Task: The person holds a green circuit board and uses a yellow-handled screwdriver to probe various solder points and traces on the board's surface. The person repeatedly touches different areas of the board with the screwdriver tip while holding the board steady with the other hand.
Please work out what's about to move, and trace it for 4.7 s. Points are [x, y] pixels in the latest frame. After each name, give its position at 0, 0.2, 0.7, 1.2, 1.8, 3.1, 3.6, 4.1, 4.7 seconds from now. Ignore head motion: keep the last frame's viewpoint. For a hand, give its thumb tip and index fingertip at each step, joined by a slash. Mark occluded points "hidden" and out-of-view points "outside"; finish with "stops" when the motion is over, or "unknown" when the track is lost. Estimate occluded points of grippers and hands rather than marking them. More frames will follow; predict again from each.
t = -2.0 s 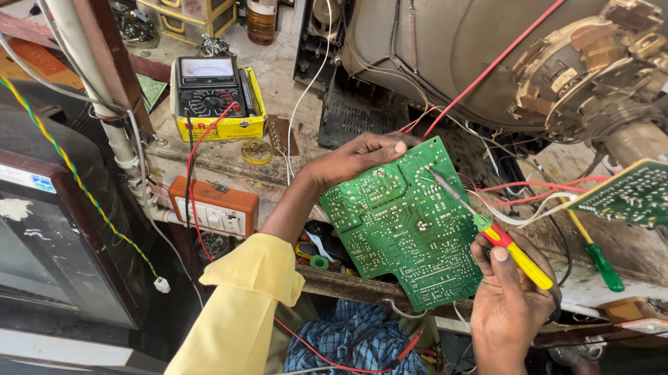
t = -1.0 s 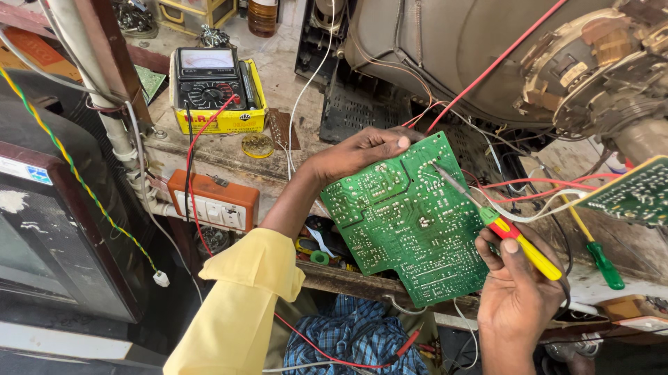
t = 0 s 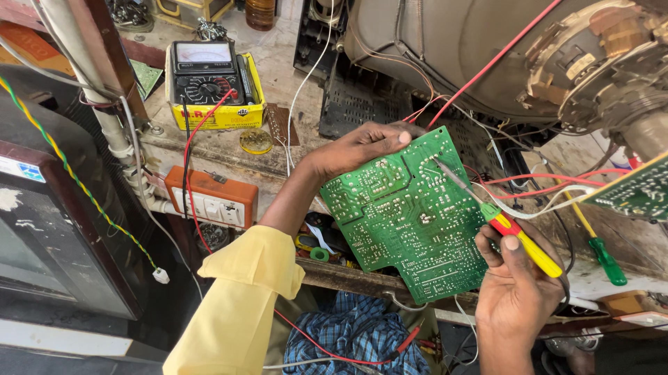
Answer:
yellow-handled soldering iron: [498, 219] [499, 220] [504, 223] [480, 235] [471, 238] [498, 221] [493, 222] stops
right hand: [510, 240]/[517, 219] [513, 240]/[518, 219] [518, 244]/[523, 227] [479, 260]/[502, 244] [468, 257]/[490, 245] [508, 243]/[518, 223] [505, 243]/[512, 227] stops

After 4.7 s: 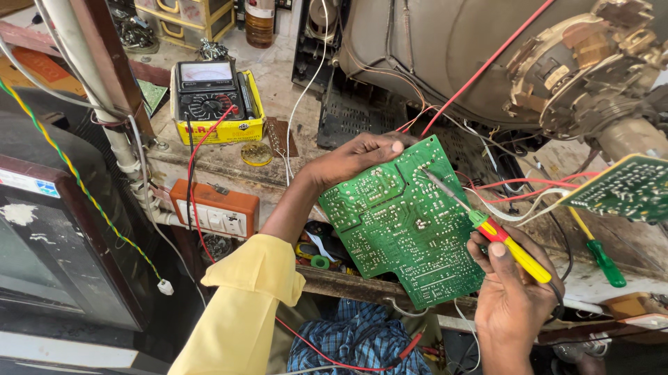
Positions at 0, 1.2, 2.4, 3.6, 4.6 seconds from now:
yellow-handled soldering iron: [486, 226] [486, 228] [485, 230] [460, 242] [488, 225]
right hand: [498, 247]/[504, 228] [497, 248]/[501, 232] [495, 249]/[502, 236] [461, 259]/[479, 247] [504, 243]/[511, 228]

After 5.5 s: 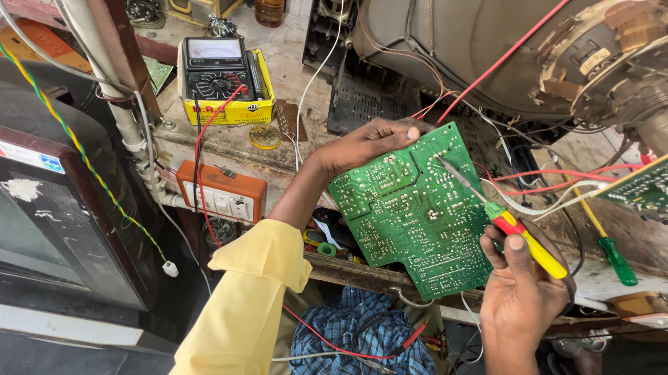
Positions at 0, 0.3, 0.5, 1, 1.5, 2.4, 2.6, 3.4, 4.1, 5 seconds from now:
green circuit board: [419, 211] [418, 211] [417, 211] [417, 210] [417, 210] [416, 202] stops
yellow-handled soldering iron: [502, 218] [501, 217] [501, 217] [500, 219] [489, 239] [474, 239] [473, 238] [475, 236] [468, 241] [469, 241]
left hand: [416, 135]/[438, 142] [415, 136]/[438, 139] [415, 135]/[438, 139] [415, 134]/[437, 136] [413, 135]/[438, 136] [409, 131]/[437, 128] [406, 127]/[435, 132] [408, 127]/[437, 128] stops
right hand: [516, 238]/[523, 221] [513, 236]/[521, 219] [513, 236]/[521, 219] [512, 238]/[518, 224] [506, 255]/[508, 241] [484, 256]/[495, 243] [481, 252]/[493, 239] [483, 254]/[493, 238] [473, 258]/[485, 245] [475, 260]/[490, 243]

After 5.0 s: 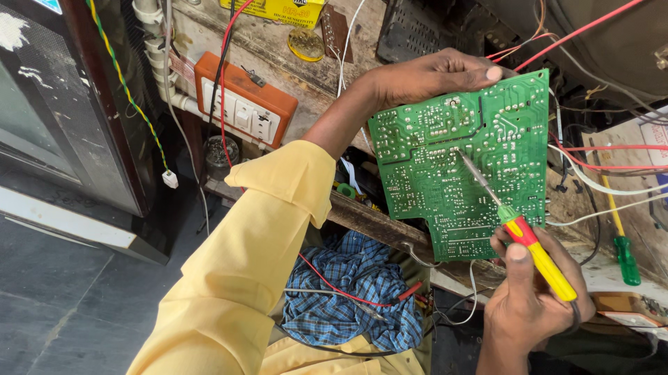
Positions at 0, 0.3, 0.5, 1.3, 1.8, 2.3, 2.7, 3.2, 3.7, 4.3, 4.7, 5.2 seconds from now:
green circuit board: [464, 165] [463, 165] [463, 164] [463, 164] [463, 165] [464, 167] [463, 170] [464, 173] [468, 174] [475, 177] stops
yellow-handled soldering iron: [516, 224] [515, 220] [515, 220] [516, 220] [516, 221] [514, 224] [516, 228] [515, 229] [514, 233] [511, 238] [507, 239] [481, 246]
left hand: [495, 80]/[517, 88] [493, 79]/[517, 90] [492, 78]/[516, 89] [492, 77]/[516, 89] [492, 80]/[516, 88] [490, 82]/[514, 87] [490, 85]/[516, 88] [492, 87]/[518, 92] [498, 91]/[515, 98] [505, 91]/[516, 108] [501, 94]/[513, 107] [500, 94]/[512, 107]
right hand: [520, 245]/[537, 231] [525, 240]/[532, 230] [521, 239]/[530, 231] [524, 238]/[533, 227] [523, 238]/[532, 228] [522, 245]/[533, 233] [522, 247]/[535, 236] [523, 248]/[534, 238] [522, 251]/[532, 240] [515, 255]/[528, 238] [509, 257]/[524, 239] [477, 266]/[494, 249]

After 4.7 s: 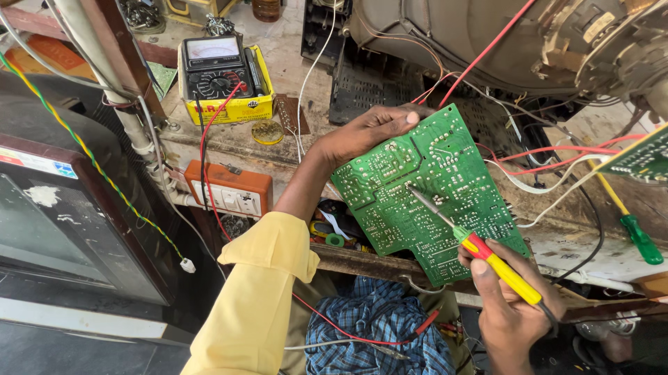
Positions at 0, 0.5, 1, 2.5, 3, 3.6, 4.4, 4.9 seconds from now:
yellow-handled soldering iron: [473, 244] [457, 255] [442, 262] [449, 259] [451, 259] [449, 258] [434, 258] [428, 260]
left hand: [415, 120]/[440, 121] [414, 120]/[439, 121] [416, 122]/[438, 128] [416, 123]/[436, 134] [417, 122]/[442, 126] [416, 122]/[441, 120] [396, 137]/[405, 141] [385, 130]/[396, 127]
right hand: [479, 261]/[489, 239] [457, 276]/[471, 255] [439, 283]/[454, 263] [449, 275]/[459, 256] [451, 274]/[463, 256] [450, 277]/[460, 258] [434, 277]/[448, 260] [428, 279]/[443, 265]

